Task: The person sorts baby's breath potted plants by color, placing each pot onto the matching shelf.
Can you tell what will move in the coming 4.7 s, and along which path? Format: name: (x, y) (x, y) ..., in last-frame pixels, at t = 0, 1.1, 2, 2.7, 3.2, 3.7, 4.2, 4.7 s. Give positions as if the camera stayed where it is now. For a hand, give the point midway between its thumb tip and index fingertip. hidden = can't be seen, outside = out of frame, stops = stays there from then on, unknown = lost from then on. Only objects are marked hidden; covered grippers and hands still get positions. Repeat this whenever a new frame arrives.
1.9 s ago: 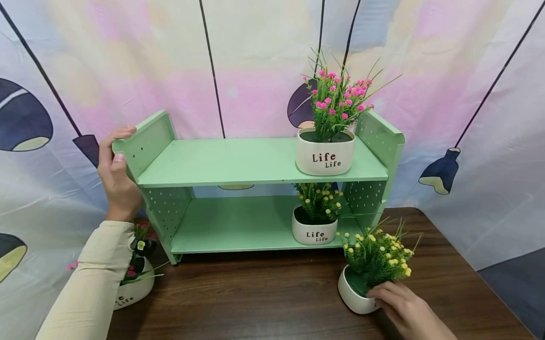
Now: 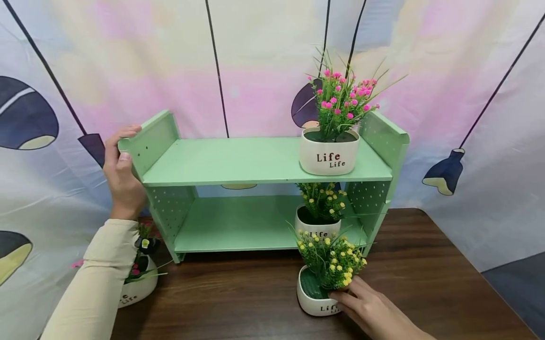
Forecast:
white pot of yellow baby's breath: (324, 280) (289, 259) (237, 237) (224, 220) stops
right hand: (324, 305) (293, 290) (239, 261) (221, 237) (216, 234) (219, 234) (216, 238) (216, 239)

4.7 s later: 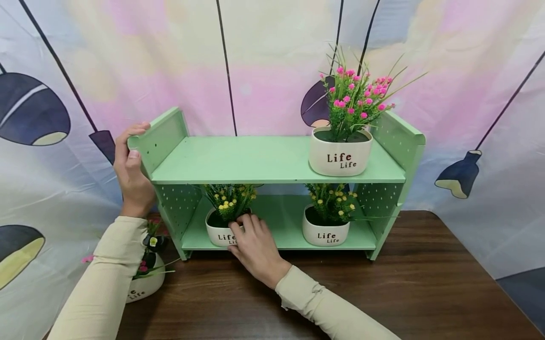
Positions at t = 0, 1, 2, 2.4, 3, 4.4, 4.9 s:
right hand: (222, 238) (259, 243) (409, 123) (399, 129) stops

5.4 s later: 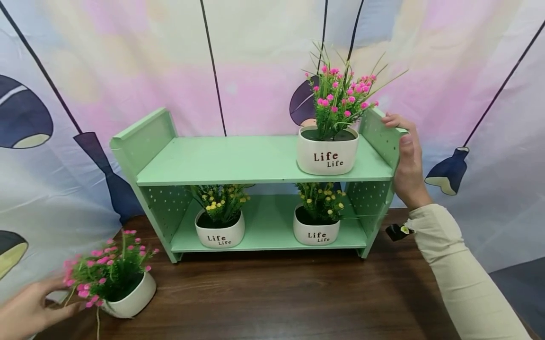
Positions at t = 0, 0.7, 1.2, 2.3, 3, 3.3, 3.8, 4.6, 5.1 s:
white pot of pink baby's breath: (119, 279) (130, 270) (135, 269) (125, 268) (103, 245) (108, 216) (126, 168) (171, 135) (186, 132)
left hand: (75, 298) (108, 301) (121, 299) (115, 301) (101, 279) (103, 252) (113, 211) (156, 167) (169, 159)

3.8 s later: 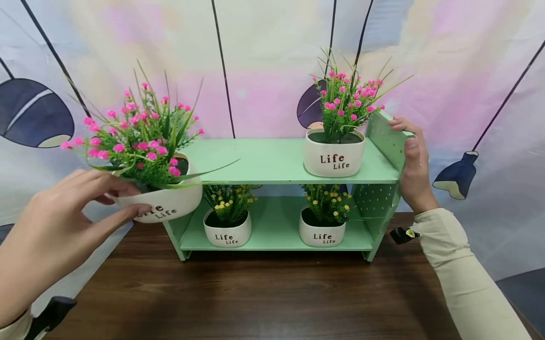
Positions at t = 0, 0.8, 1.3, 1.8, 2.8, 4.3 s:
white pot of pink baby's breath: (152, 165) (189, 137) (202, 134) (205, 134) (212, 132) hidden
left hand: (129, 207) (169, 167) (181, 159) (187, 164) (193, 162) unknown

